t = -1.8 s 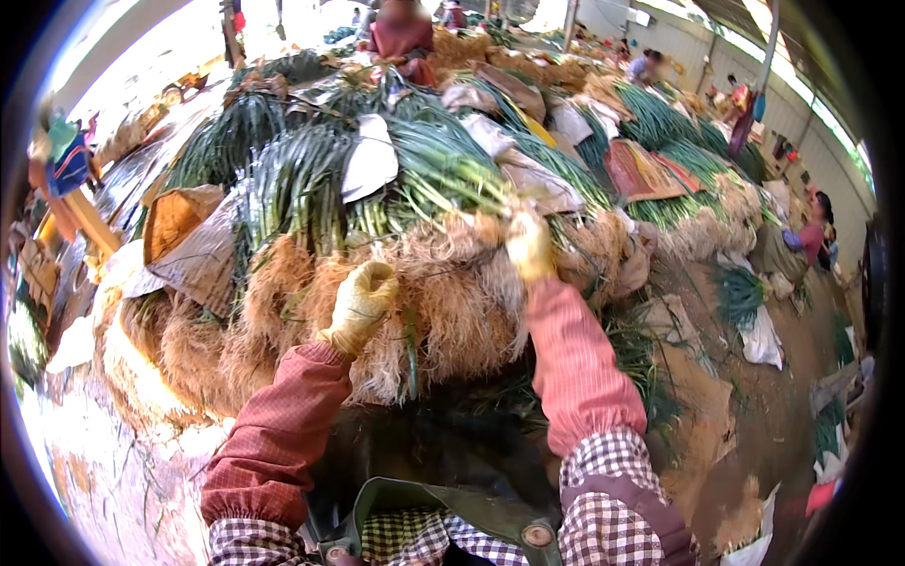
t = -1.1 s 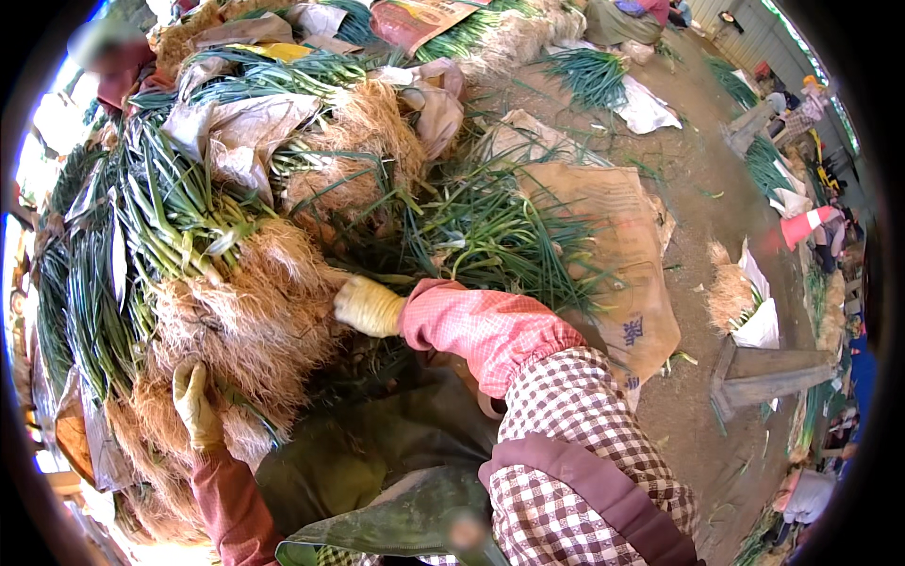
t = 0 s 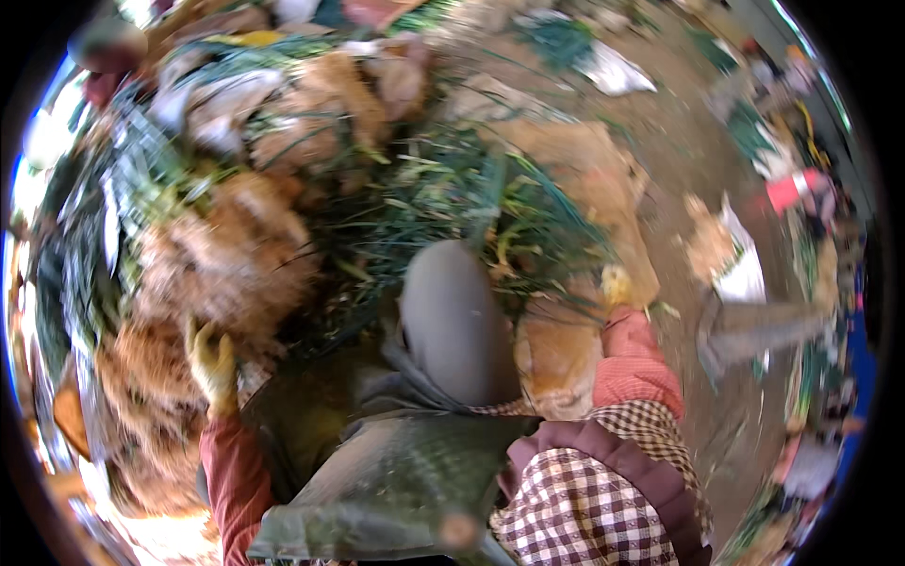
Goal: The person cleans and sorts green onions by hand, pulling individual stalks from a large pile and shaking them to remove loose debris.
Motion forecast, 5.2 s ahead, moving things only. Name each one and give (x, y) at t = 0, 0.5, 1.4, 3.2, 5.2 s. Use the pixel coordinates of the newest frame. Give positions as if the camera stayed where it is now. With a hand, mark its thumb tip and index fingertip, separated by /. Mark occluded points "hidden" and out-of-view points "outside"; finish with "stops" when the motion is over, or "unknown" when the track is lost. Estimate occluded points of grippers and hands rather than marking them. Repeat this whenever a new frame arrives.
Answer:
tan woven sack: (587, 198) (586, 261) outside outside (228, 562)
left hand: (219, 339)/(210, 325) (214, 341)/(205, 333) (208, 308)/(136, 289) unknown
right hand: (605, 263)/(607, 268) (549, 382)/(548, 388) unknown

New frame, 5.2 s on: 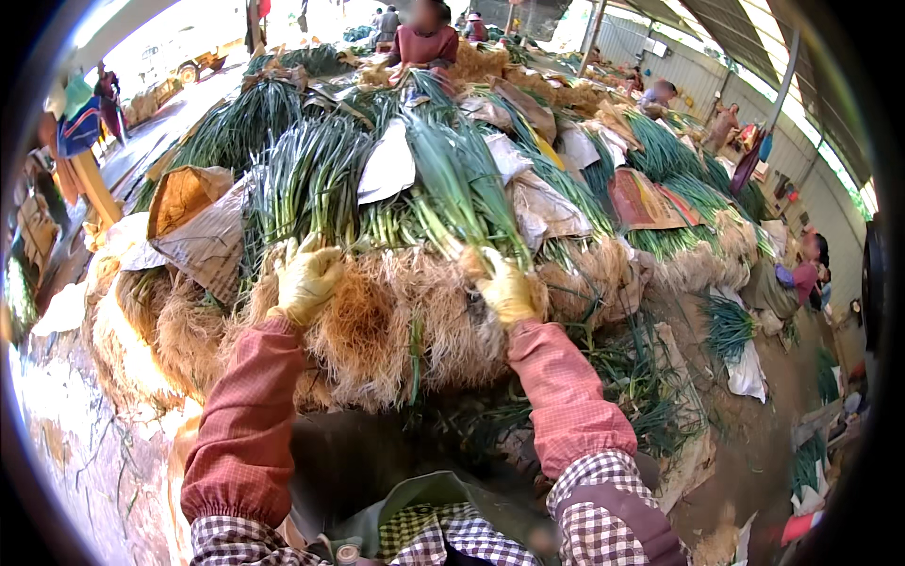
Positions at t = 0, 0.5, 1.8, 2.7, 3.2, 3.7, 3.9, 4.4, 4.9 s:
bunch of green onions: hidden (411, 245) (358, 281) (396, 301) (400, 307) (407, 306) (408, 306) (413, 315) (341, 287)
left hand: (343, 268)/(339, 256) (394, 327)/(404, 322) (377, 328)/(396, 349) (419, 377)/(415, 368) (418, 368)/(433, 370) (435, 372)/(428, 378) (442, 379)/(428, 384) (453, 399)/(454, 394) (364, 365)/(385, 362)
right hand: (470, 281)/(480, 247) (411, 316)/(426, 317) (465, 272)/(475, 276) (431, 342)/(421, 351) (420, 338)/(411, 346) (448, 421)/(454, 417) (441, 340)/(458, 330) (407, 266)/(413, 266) (652, 204)/(652, 213)

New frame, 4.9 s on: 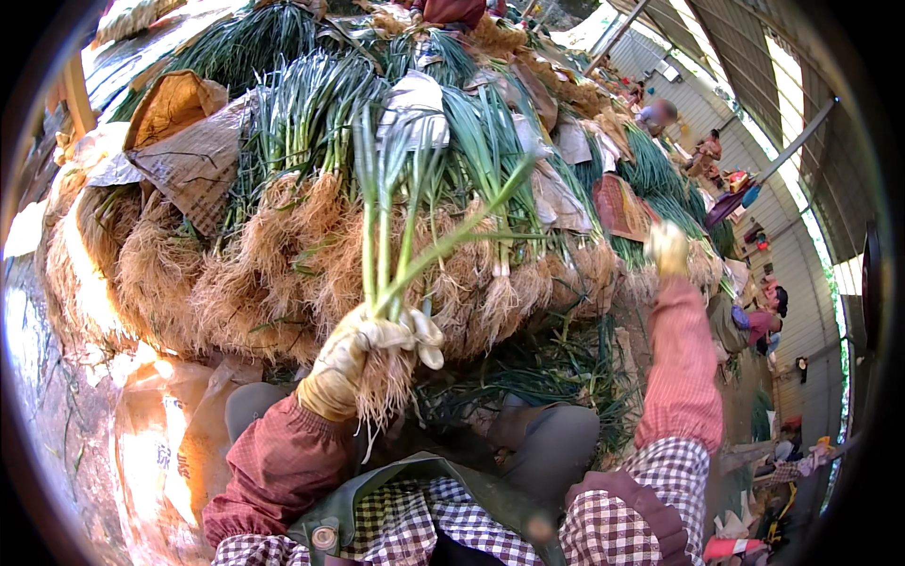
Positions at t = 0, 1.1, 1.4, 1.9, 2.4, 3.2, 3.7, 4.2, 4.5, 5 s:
bunch of green onions: (389, 241) (403, 247) (428, 240) (409, 259) (405, 238) (410, 258) (414, 255) (424, 263) (432, 247) (378, 237)
left hand: (405, 336)/(424, 333) (429, 314)/(432, 324) (436, 305)/(441, 299) (440, 332)/(439, 325) (385, 294)/(405, 300) (450, 327)/(448, 317) (437, 343)/(432, 332) (447, 363)/(447, 347) (427, 342)/(432, 335) (419, 327)/(426, 308)
right hand: (662, 226)/(659, 234) (512, 280)/(518, 281) (455, 323)/(454, 320) (501, 256)/(511, 249) (410, 315)/(419, 320) (463, 279)/(475, 288) (429, 348)/(425, 344) (447, 292)/(426, 294) (420, 400)/(419, 394) (522, 249)/(519, 252)

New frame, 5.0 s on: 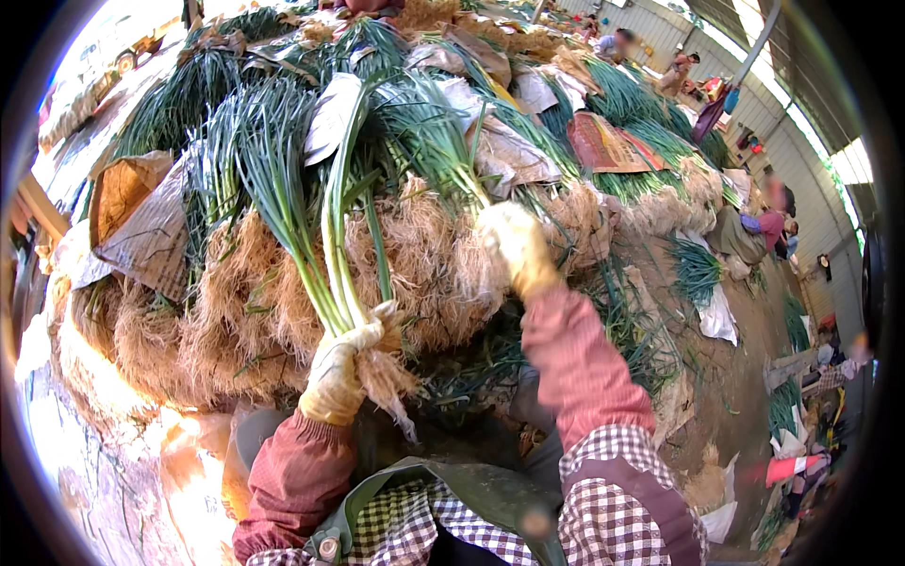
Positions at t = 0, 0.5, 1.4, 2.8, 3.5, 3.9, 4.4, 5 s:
bunch of green onions: (318, 255) (330, 239) (349, 255) (402, 269) (376, 248) (381, 265) (386, 265) (341, 257)
left hand: (381, 333)/(388, 310) (388, 327)/(396, 295) (405, 322)/(395, 301) (424, 336)/(430, 324) (385, 343)/(387, 326) (388, 357)/(390, 346) (411, 348)/(414, 345) (404, 342)/(392, 330)
right hand: (480, 219)/(480, 222) (519, 161)/(521, 169) (401, 277)/(398, 278) (465, 312)/(454, 315) (514, 371)/(511, 373) (384, 412)/(369, 388) (507, 359)/(503, 355) (526, 262)/(520, 267)

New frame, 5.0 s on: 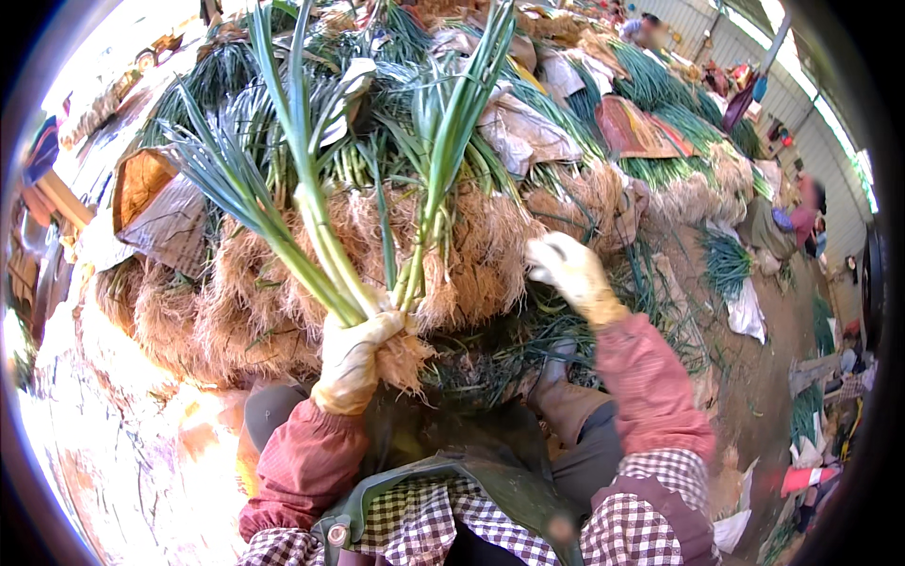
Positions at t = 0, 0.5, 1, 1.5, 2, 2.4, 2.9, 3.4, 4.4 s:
bunch of green onions: (339, 233) (336, 245) (305, 238) (322, 233) (329, 242) (306, 245) (334, 236) (342, 235) (315, 243)
left hand: (401, 319)/(390, 307) (396, 329)/(392, 319) (337, 305)/(353, 299) (365, 312)/(370, 307) (375, 314)/(380, 304) (373, 317)/(375, 312) (402, 315)/(403, 300) (416, 316)/(410, 301) (382, 322)/(381, 308)
right hand: (534, 240)/(531, 247) (373, 272)/(384, 268) (372, 453)/(385, 435) (367, 278)/(375, 288) (383, 279)/(392, 282) (402, 223)/(405, 236) (444, 215)/(462, 208) (532, 179)/(527, 181) (383, 197)/(406, 155)

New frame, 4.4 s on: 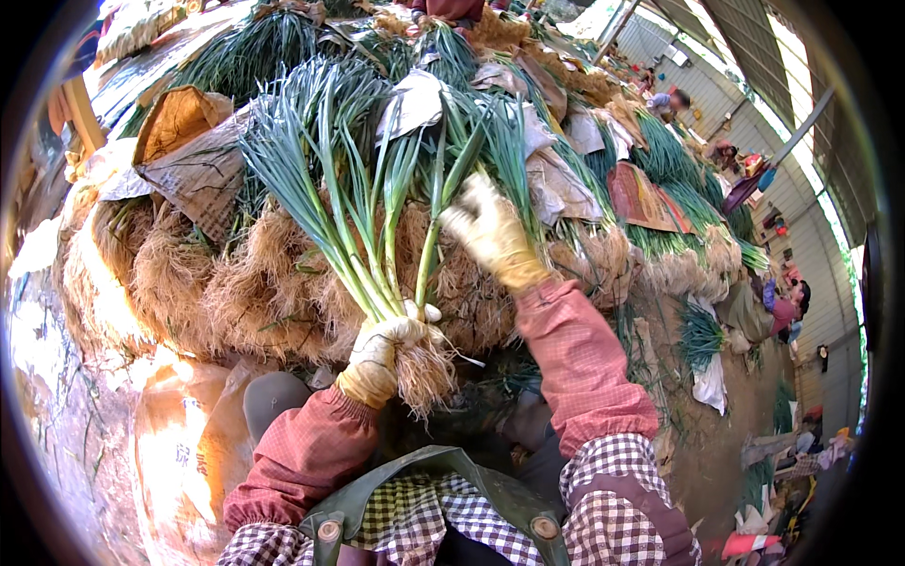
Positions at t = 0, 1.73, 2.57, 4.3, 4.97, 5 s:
bunch of green onions: (368, 241) (409, 255) (398, 244) (385, 242) (377, 248) (379, 249)
left hand: (418, 331)/(418, 318) (445, 351)/(443, 342) (476, 350)/(486, 335) (417, 332)/(421, 317) (413, 341)/(422, 327) (414, 341)/(423, 327)
right hand: (441, 215)/(466, 182) (452, 333)/(464, 339) (615, 296)/(598, 289) (442, 275)/(432, 279) (420, 251)/(446, 223) (408, 268)/(428, 240)

